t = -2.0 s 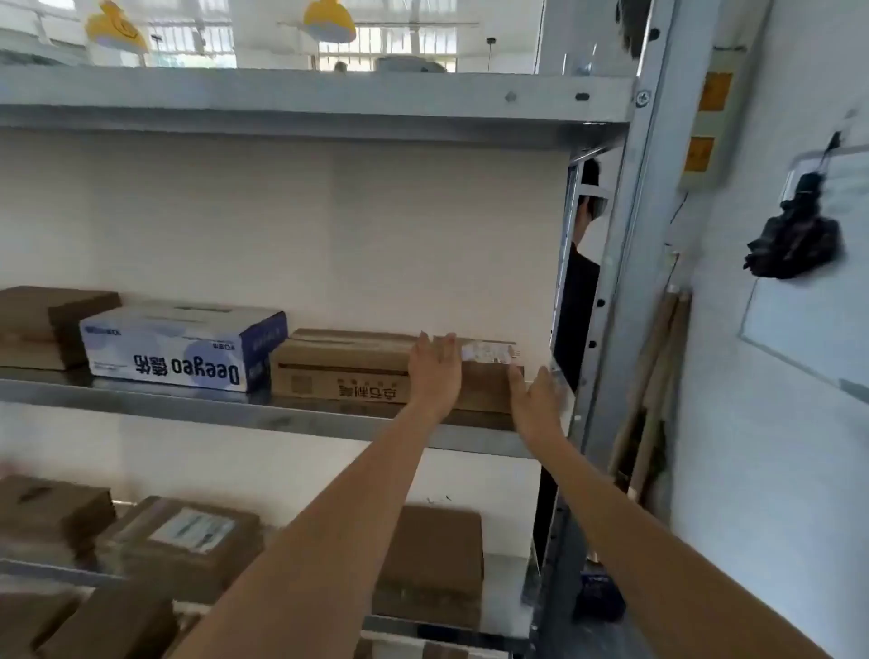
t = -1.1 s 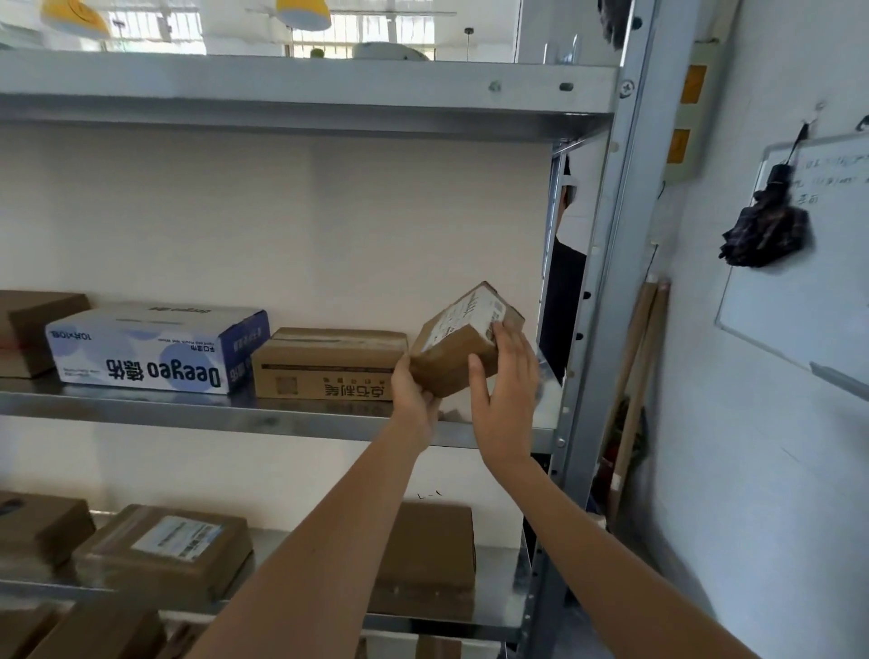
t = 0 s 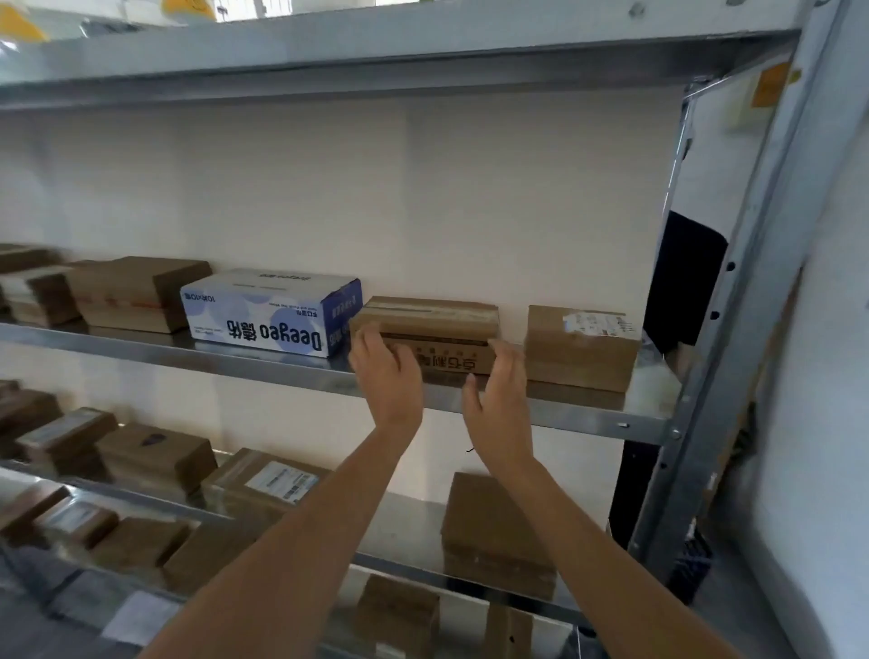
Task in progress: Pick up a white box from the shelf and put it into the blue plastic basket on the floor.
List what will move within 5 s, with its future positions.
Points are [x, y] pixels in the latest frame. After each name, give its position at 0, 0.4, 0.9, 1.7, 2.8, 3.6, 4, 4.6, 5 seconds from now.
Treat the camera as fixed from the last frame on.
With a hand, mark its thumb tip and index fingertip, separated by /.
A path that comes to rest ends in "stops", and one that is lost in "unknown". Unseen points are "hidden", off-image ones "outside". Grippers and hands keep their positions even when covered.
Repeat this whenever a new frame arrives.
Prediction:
long brown box with blue tape: [428, 336] [420, 334] [417, 280] [409, 296] [416, 335] stops
white and blue Deeyeo box: [270, 312] [270, 312] [270, 312] [270, 312] [270, 312] [280, 312] [237, 293] [232, 283] [247, 274]
left hand: [394, 347]/[384, 323] [360, 325]/[354, 312] [327, 255]/[351, 260] [332, 271]/[356, 283] [309, 310]/[315, 294] [199, 297]/[202, 298] [122, 262]/[171, 269] [127, 265]/[142, 274] [162, 284]/[180, 302]
right hand: [473, 372]/[489, 337] [468, 362]/[508, 337] [480, 284]/[498, 256] [493, 263]/[490, 270] [367, 311]/[389, 279] [308, 310]/[340, 311] [265, 260]/[271, 263] [262, 270]/[281, 259] [217, 234]/[319, 247]

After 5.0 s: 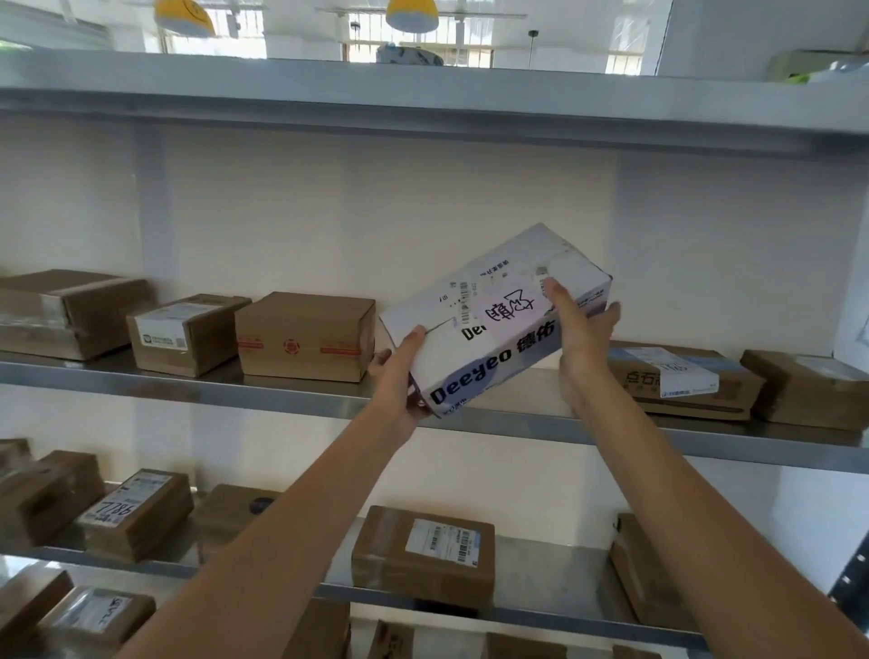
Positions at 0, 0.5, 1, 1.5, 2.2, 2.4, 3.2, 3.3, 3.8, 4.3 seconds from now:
white and blue Deeyeo box: [494, 319] [494, 327] [475, 325] [485, 317] [603, 308] [704, 342] outside outside hidden hidden
left hand: [428, 332]/[406, 349] [394, 300]/[387, 319] [398, 291]/[383, 309] [383, 307]/[391, 321] [476, 285]/[494, 296] [560, 313]/[576, 325] outside outside outside outside
right hand: [537, 283]/[598, 295] [519, 360]/[518, 353] [556, 318]/[572, 325] [556, 313]/[556, 310] [710, 305]/[713, 304] [839, 346]/[845, 346] unknown

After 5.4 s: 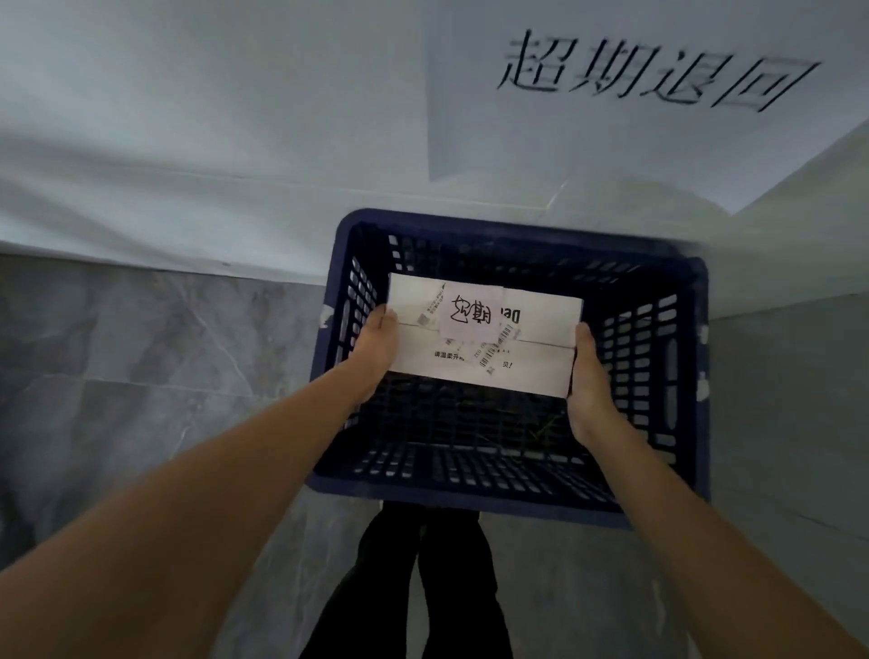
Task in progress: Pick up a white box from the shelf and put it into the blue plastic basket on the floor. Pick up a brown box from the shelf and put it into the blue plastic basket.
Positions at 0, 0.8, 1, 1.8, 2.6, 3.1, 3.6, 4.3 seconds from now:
white and blue Deeyeo box: [483, 334] [455, 315] [458, 312] [442, 573] hidden hidden hidden hidden
left hand: [387, 311]/[390, 307] [392, 305]/[374, 281] [398, 301]/[383, 275] unknown
right hand: [576, 323]/[547, 336] [512, 309]/[500, 318] [523, 294]/[516, 301] unknown

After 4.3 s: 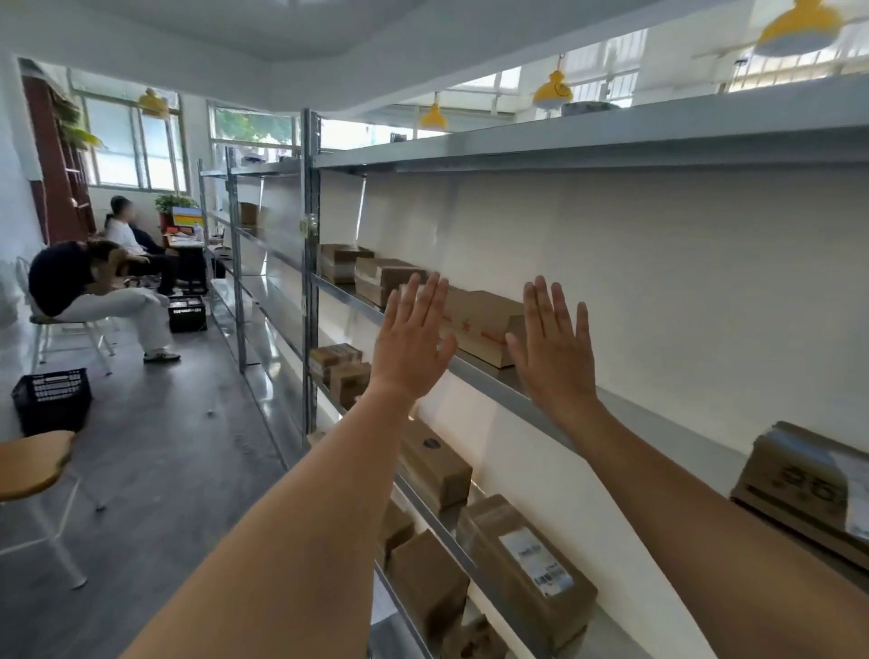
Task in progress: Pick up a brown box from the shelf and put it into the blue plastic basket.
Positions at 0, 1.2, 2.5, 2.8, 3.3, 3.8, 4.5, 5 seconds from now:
brown box with red print: [482, 326] [502, 312] [527, 352] [536, 353] stops
narrow brown box with white label: [417, 303] [417, 303] [417, 303] [417, 303] [417, 303] [421, 291] [436, 311] [440, 312]
left hand: [452, 330]/[438, 281] [445, 274]/[462, 287] [480, 298]/[491, 321] [442, 269]/[452, 270] [399, 270]/[413, 289] [396, 283]/[411, 281] [407, 280]/[430, 296] [353, 245]/[363, 241]
right hand: [510, 330]/[532, 286] [531, 296]/[532, 306] [554, 326]/[556, 349] [563, 293]/[578, 297] [421, 290]/[434, 297] [410, 296]/[431, 293] [423, 291]/[439, 302] [369, 263]/[393, 255]

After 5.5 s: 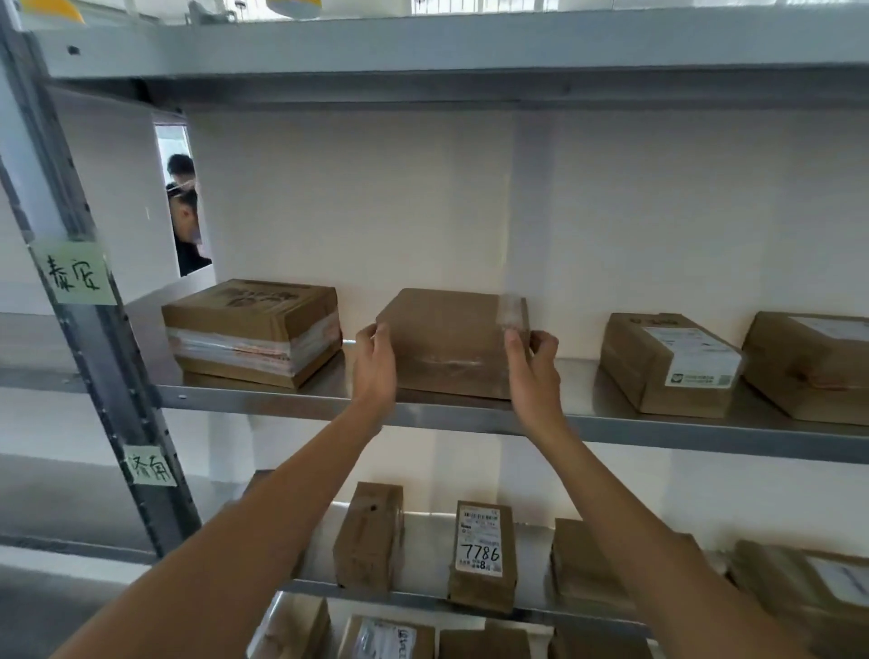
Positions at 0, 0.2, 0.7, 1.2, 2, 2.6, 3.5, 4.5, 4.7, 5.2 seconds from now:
wide brown box with clear tape: [452, 342] [459, 339] [471, 313] [490, 341] [470, 346] stops
brown box with white tape and handwritten note: [253, 330] [253, 330] [253, 330] [253, 330] [253, 330] [266, 335] [286, 308] [294, 305] [299, 306] [352, 276]
left hand: [379, 324]/[378, 319] [365, 318]/[386, 308] [357, 300]/[384, 283] [413, 325]/[419, 320] [304, 268]/[318, 258] [165, 312]/[181, 316] [158, 289]/[184, 278] [172, 280]/[219, 285] [191, 286]/[231, 286] [237, 257]/[278, 250]
right hand: [510, 332]/[520, 333] [539, 310]/[531, 326] [573, 296]/[551, 298] [560, 338]/[564, 339] [489, 282]/[533, 255] [265, 350]/[293, 327] [318, 289]/[319, 285] [282, 301]/[314, 291] [287, 302]/[317, 294] [335, 273]/[374, 265]

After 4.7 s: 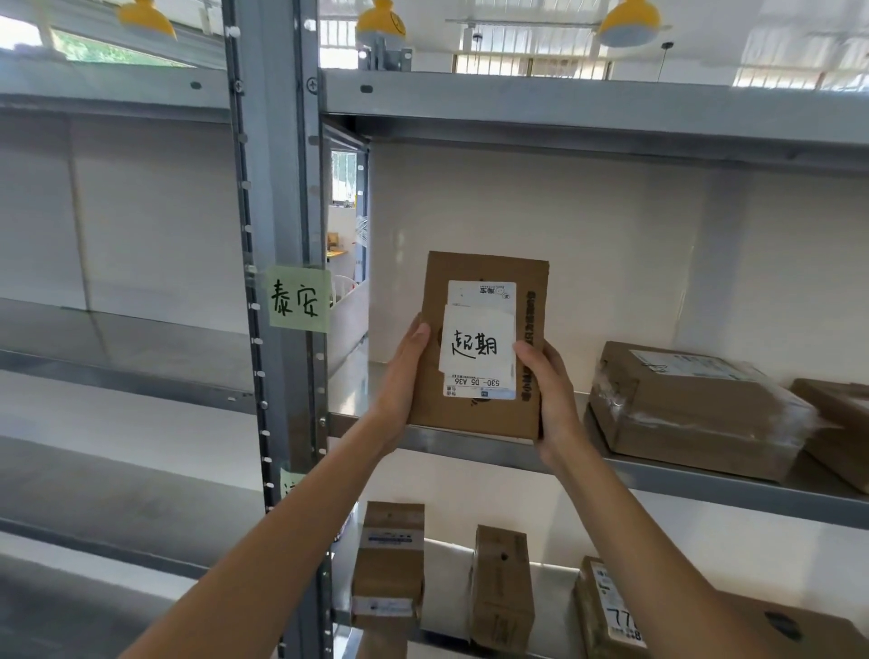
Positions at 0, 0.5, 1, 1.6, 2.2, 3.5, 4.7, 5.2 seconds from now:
brown box with white tape and handwritten note: [479, 345] [569, 325] [830, 438] outside outside hidden hidden hidden
left hand: [426, 325]/[444, 324] [504, 303]/[522, 296] [744, 392]/[730, 368] outside outside unknown
right hand: [513, 347]/[521, 338] [611, 329]/[618, 319] outside outside unknown

